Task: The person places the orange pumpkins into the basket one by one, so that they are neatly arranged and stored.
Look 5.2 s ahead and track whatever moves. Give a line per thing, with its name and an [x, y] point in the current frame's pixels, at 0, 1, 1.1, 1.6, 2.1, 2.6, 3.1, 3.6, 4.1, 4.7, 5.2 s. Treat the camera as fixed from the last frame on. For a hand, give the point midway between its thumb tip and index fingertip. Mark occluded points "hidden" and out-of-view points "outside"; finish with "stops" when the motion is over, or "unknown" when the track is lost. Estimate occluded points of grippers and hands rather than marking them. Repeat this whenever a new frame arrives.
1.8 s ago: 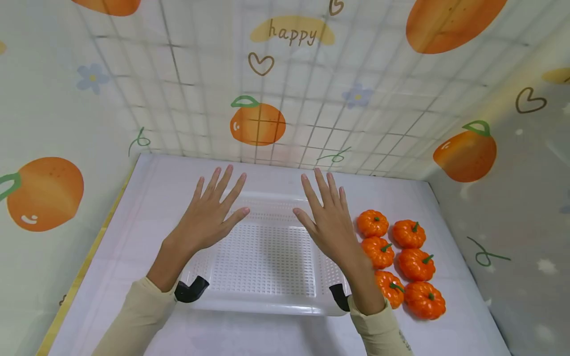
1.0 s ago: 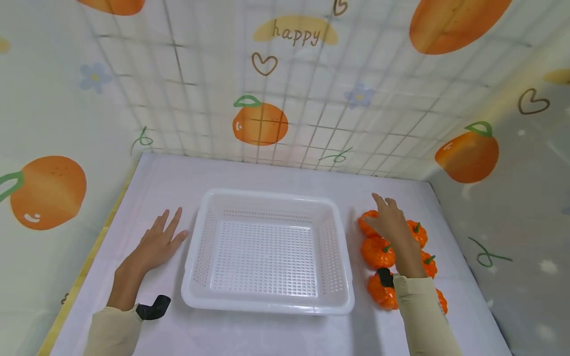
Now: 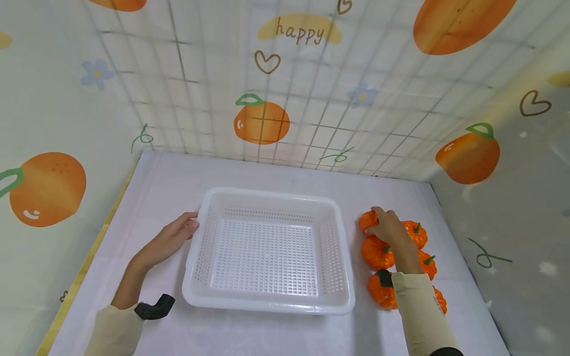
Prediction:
small orange pumpkin: [372, 222] [343, 182] [335, 181] [295, 185] [259, 197] [237, 223] [232, 228] stops
right hand: [383, 218] [357, 180] [349, 179] [310, 184] [276, 196] [254, 222] [249, 226] [282, 205] [375, 197] [421, 220] [419, 228]

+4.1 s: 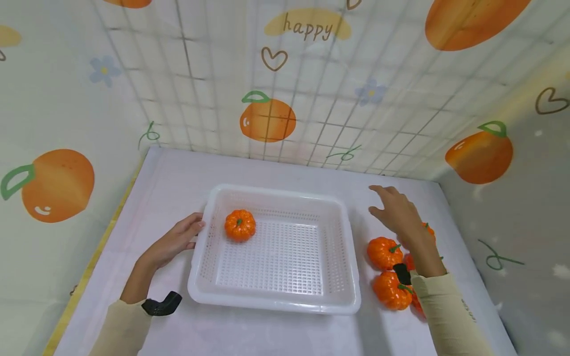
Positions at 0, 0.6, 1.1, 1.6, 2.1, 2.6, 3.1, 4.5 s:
small orange pumpkin: [424, 235] [424, 235] [414, 234] [408, 220] [393, 204] [365, 190] [331, 189] [272, 225]
right hand: [383, 197] [430, 220] [427, 229] [421, 216] [405, 200] [377, 188] [343, 188] [286, 226]

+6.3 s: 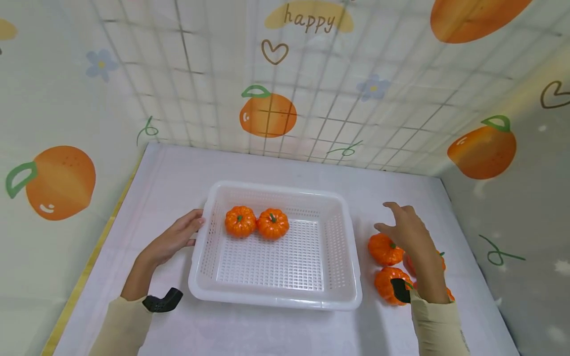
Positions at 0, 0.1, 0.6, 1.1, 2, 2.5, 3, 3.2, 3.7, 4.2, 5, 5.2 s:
small orange pumpkin: [386, 249] [386, 249] [386, 249] [386, 248] [390, 232] [375, 214] [347, 201] [334, 202] [314, 212] [307, 227] [303, 232] [305, 232]
right hand: [392, 215] [396, 220] [395, 237] [393, 239] [397, 225] [384, 207] [359, 196] [347, 198] [325, 209] [318, 222] stops

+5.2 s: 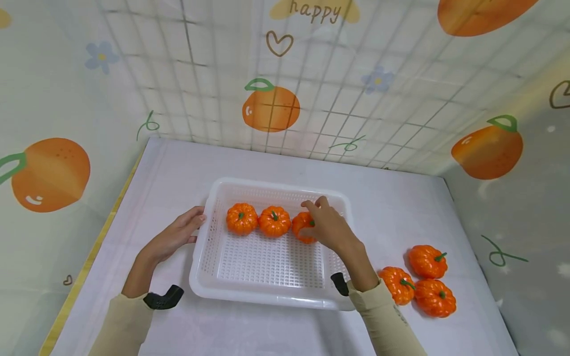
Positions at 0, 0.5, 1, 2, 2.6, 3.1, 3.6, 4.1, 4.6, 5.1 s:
small orange pumpkin: [427, 262] [427, 262] [427, 262] [427, 262] [426, 259] [426, 244] [416, 225] [378, 207] [343, 201] [306, 198]
right hand: [317, 217] [350, 198] [402, 212] [438, 247] [436, 249] [436, 236] [424, 218] [387, 201] [354, 196] [318, 198]

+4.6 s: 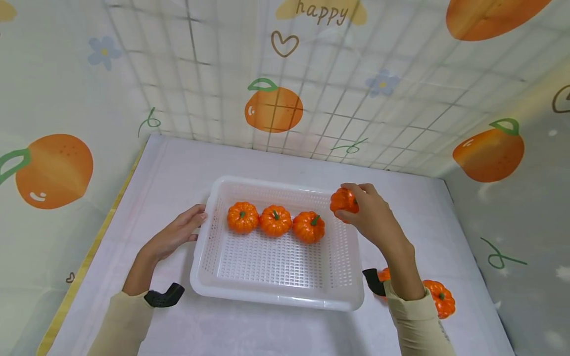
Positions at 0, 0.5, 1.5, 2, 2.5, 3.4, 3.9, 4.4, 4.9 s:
small orange pumpkin: [346, 204] [309, 201] [252, 240] [241, 252] stops
right hand: [355, 198] [320, 199] [263, 240] [256, 254] [254, 254] [267, 242] [338, 222] [397, 240] [398, 264]

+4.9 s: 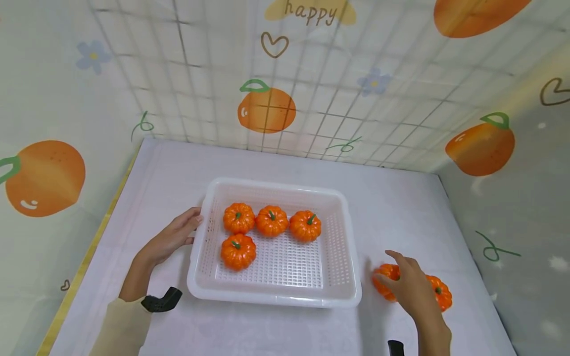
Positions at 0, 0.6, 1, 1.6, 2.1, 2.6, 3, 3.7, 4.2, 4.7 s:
small orange pumpkin: [389, 282] [389, 280] [389, 280] [394, 265] [391, 237] [368, 220] [338, 215] [293, 227] [273, 248] [269, 252]
right hand: [394, 261] [396, 269] [396, 269] [403, 255] [399, 232] [377, 216] [348, 214] [305, 231] [289, 251] [284, 257]

